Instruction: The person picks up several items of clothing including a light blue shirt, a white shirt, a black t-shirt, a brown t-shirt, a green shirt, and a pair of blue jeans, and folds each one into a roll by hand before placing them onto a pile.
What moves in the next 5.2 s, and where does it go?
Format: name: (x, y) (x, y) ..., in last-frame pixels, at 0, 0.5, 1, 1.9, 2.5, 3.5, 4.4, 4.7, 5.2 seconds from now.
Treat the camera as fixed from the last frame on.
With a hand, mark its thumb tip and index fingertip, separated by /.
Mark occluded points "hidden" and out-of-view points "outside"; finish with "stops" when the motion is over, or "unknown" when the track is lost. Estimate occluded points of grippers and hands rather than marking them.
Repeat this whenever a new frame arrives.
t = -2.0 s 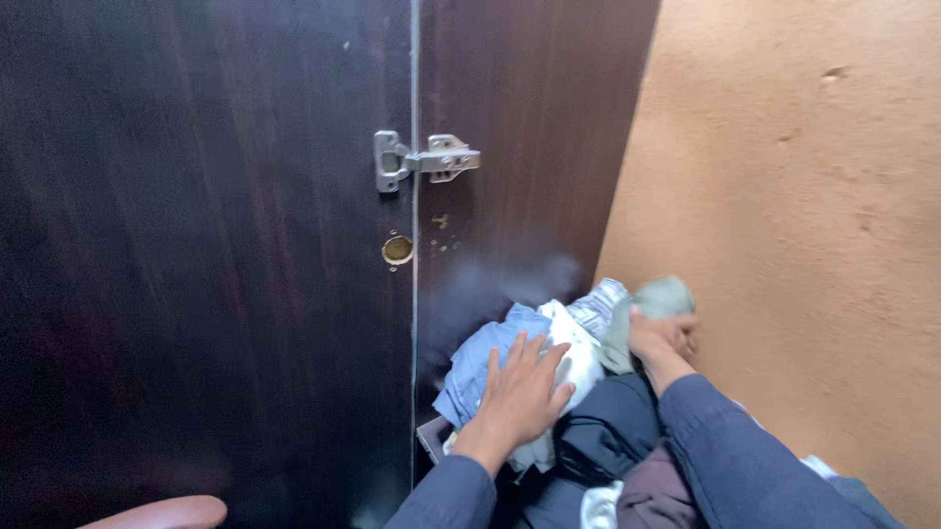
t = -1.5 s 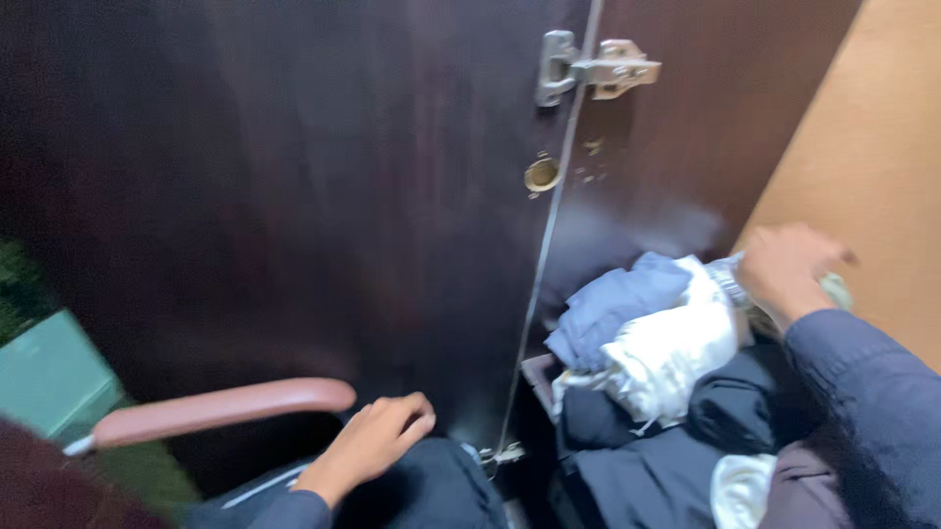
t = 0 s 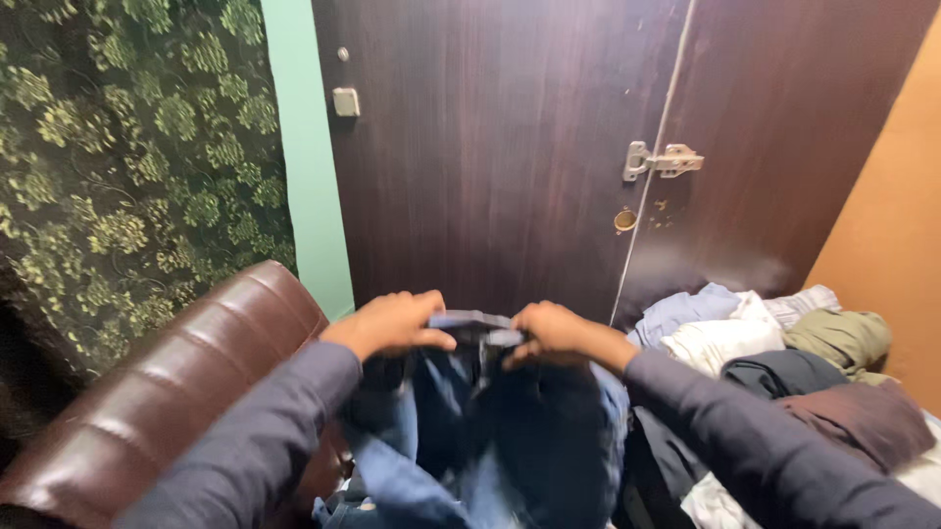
dark blue jeans: (482, 433) (476, 437) (473, 399) (497, 392) (489, 416) (476, 423) (483, 439) (489, 438) (488, 433)
left hand: (446, 344)/(432, 318) (410, 288)/(399, 261) (463, 238)/(458, 243) (487, 318)/(488, 307) (471, 327)/(508, 344) (462, 368)/(443, 378) (460, 367)/(467, 387) (468, 371)/(467, 389) (452, 362)/(469, 365)
right hand: (513, 368)/(519, 345) (589, 356)/(587, 330) (480, 270)/(479, 273) (466, 322)/(467, 321) (483, 332)/(486, 363) (501, 384)/(496, 403) (495, 415)/(515, 411) (479, 431)/(498, 398) (511, 408)/(486, 416)

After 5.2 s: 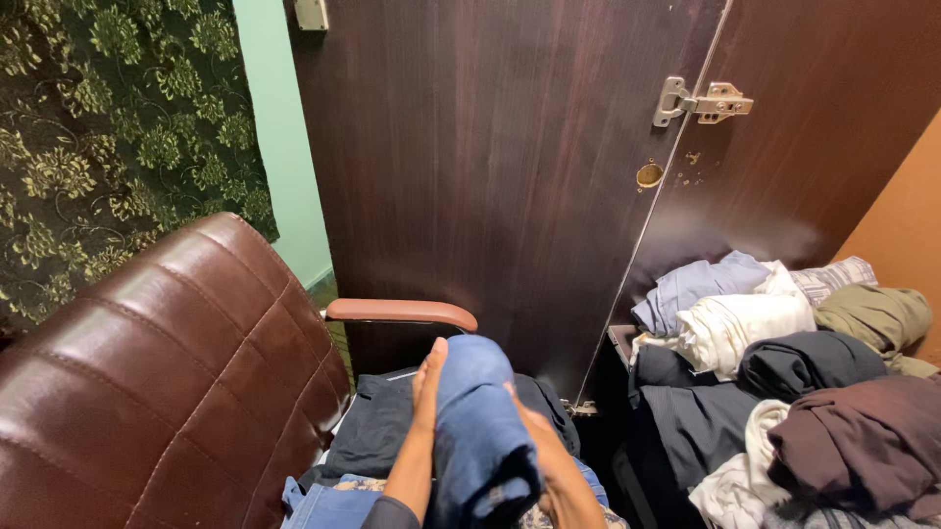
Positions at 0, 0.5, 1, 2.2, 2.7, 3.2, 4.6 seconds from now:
dark blue jeans: (481, 426) (493, 434) (494, 408) (572, 363) (457, 376) (476, 403) (495, 371)
left hand: (438, 339)/(460, 341) (469, 351)/(474, 350) (455, 337)/(476, 349) (484, 238)/(513, 242) (420, 271)/(423, 247) (421, 269)/(435, 261) (428, 296)/(471, 297)
right hand: (511, 400)/(479, 404) (497, 414)/(510, 397) (514, 384)/(488, 384) (656, 331)/(606, 325) (505, 334)/(472, 366) (498, 388)/(472, 364) (585, 391)/(532, 371)

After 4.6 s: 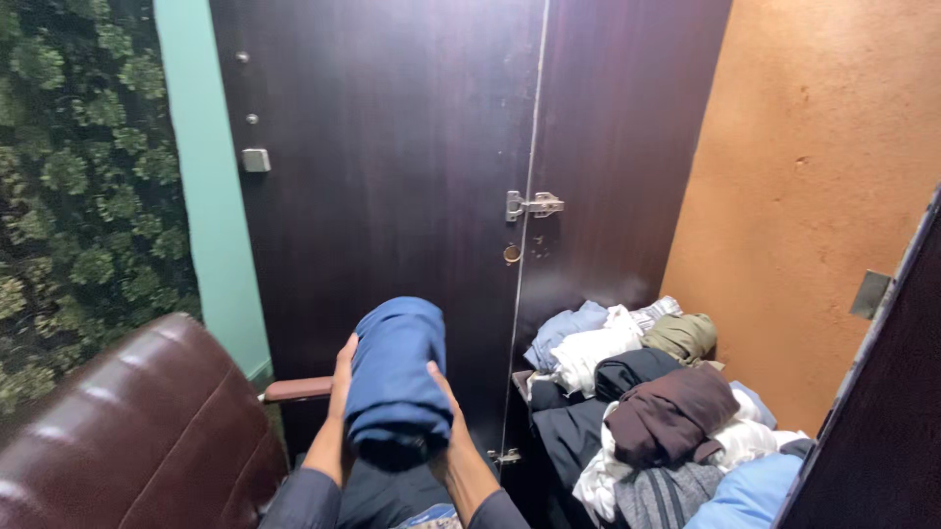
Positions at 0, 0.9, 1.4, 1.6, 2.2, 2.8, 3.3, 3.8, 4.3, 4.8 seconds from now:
dark blue jeans: (397, 379) (613, 285) (700, 321) (669, 311) (717, 356) stops
beige and black patterned shirt: hidden hidden hidden hidden hidden (367, 436) (364, 392) (358, 378) (350, 439) (349, 491)
left hand: (352, 341)/(381, 341) (598, 283)/(589, 256) (682, 333)/(688, 315) (632, 330)/(641, 307) (361, 418)/(361, 419) (341, 470)/(341, 466) (335, 414)/(320, 414) (275, 338)/(290, 331) (183, 299)/(188, 289) (201, 275)/(212, 252)
right hand: (441, 373)/(417, 373) (638, 289)/(625, 301) (699, 323)/(718, 325) (646, 310)/(666, 308) (419, 413)/(415, 418) (417, 451)/(417, 449) (426, 400)/(425, 404) (450, 337)/(451, 322) (483, 273)/(476, 264) (497, 262)/(500, 239)

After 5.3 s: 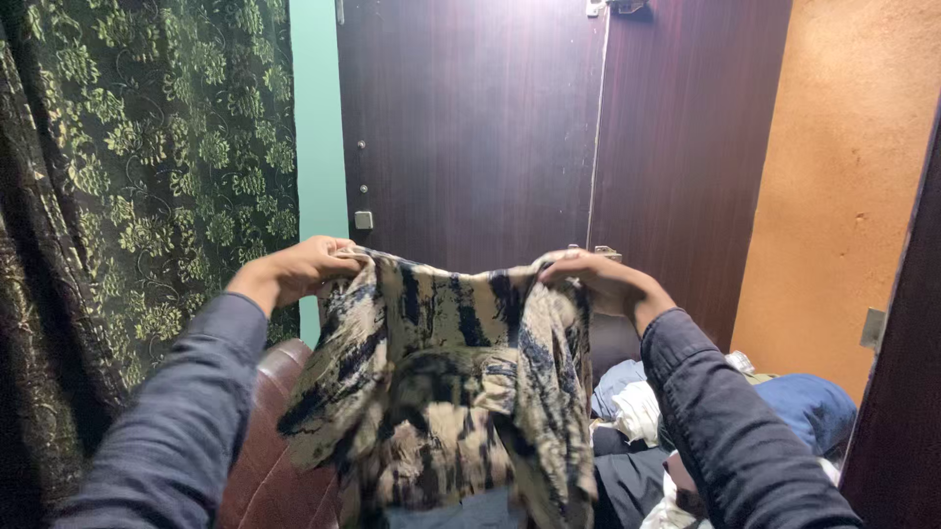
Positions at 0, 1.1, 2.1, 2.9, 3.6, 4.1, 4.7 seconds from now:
beige and black patterned shirt: (453, 389) (482, 402) (490, 435) (449, 434) (453, 458) (452, 464) (451, 466)
left hand: (359, 271)/(359, 270) (472, 277)/(482, 273) (442, 311)/(479, 323) (420, 391)/(446, 387) (426, 427)/(457, 424) (421, 419)/(435, 417) (416, 422)/(444, 419)
right hand: (552, 277)/(548, 273) (462, 287)/(467, 256) (479, 312)/(475, 313) (450, 400)/(455, 401) (451, 423)/(456, 421) (445, 442)/(453, 433) (452, 443)/(465, 432)

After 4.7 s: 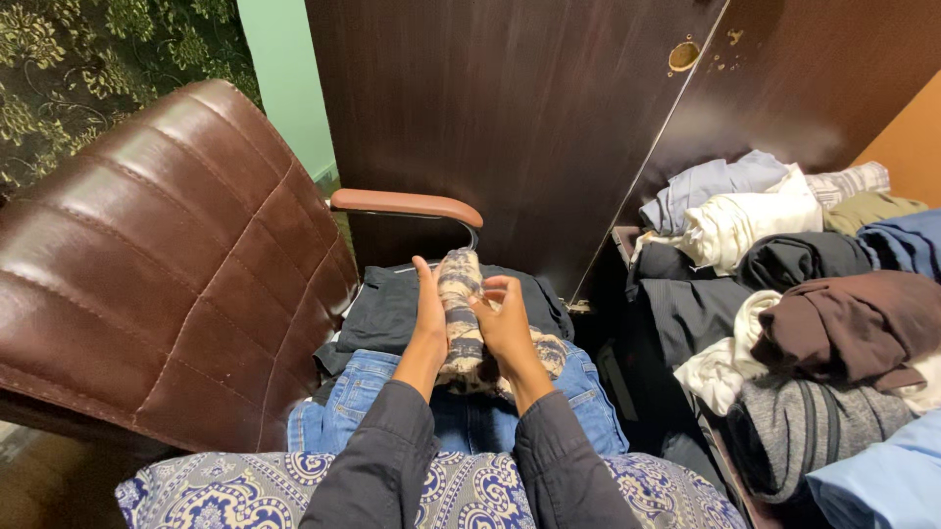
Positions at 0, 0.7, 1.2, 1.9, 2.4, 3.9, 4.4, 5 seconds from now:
beige and black patterned shirt: (463, 323) (461, 320) (459, 318) (463, 328) (464, 325) (464, 341) (454, 311) (526, 261)
left hand: (415, 261)/(457, 254) (420, 257)/(466, 258) (429, 256)/(440, 272) (422, 253)/(433, 269) (430, 240)/(450, 241) (446, 256)/(446, 282) (440, 248)/(479, 258) (542, 250)/(546, 242)
right hand: (467, 295)/(487, 279) (478, 287)/(477, 280) (448, 300)/(474, 292) (479, 280)/(475, 286) (478, 293)/(474, 301) (473, 308)/(481, 295) (510, 288)/(478, 298) (627, 243)/(594, 246)

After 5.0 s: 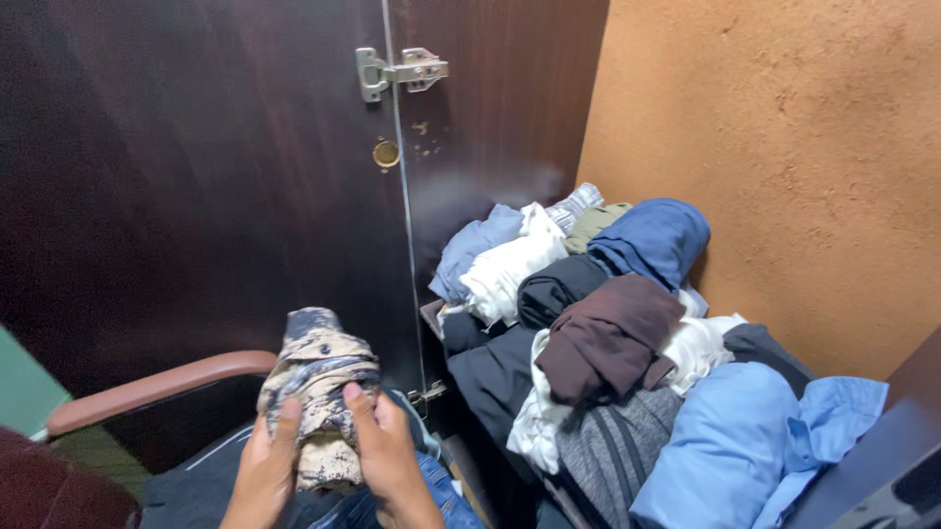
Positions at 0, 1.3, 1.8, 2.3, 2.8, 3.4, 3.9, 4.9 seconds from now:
beige and black patterned shirt: (321, 394) (725, 300) stops
lighter blue denim jeans: (434, 497) hidden hidden outside outside outside outside outside
left hand: (287, 408)/(303, 388) (417, 283)/(425, 273) outside outside (23, 504)/(23, 461) (27, 321)/(105, 398) (46, 474)/(46, 379) (53, 499)/(154, 449)
right hand: (348, 385)/(329, 392) (462, 263)/(470, 245) (315, 506)/(302, 508) (344, 510)/(326, 508) (267, 409)/(290, 386) (118, 301)/(157, 351) (119, 379)/(123, 373) outside/(192, 435)

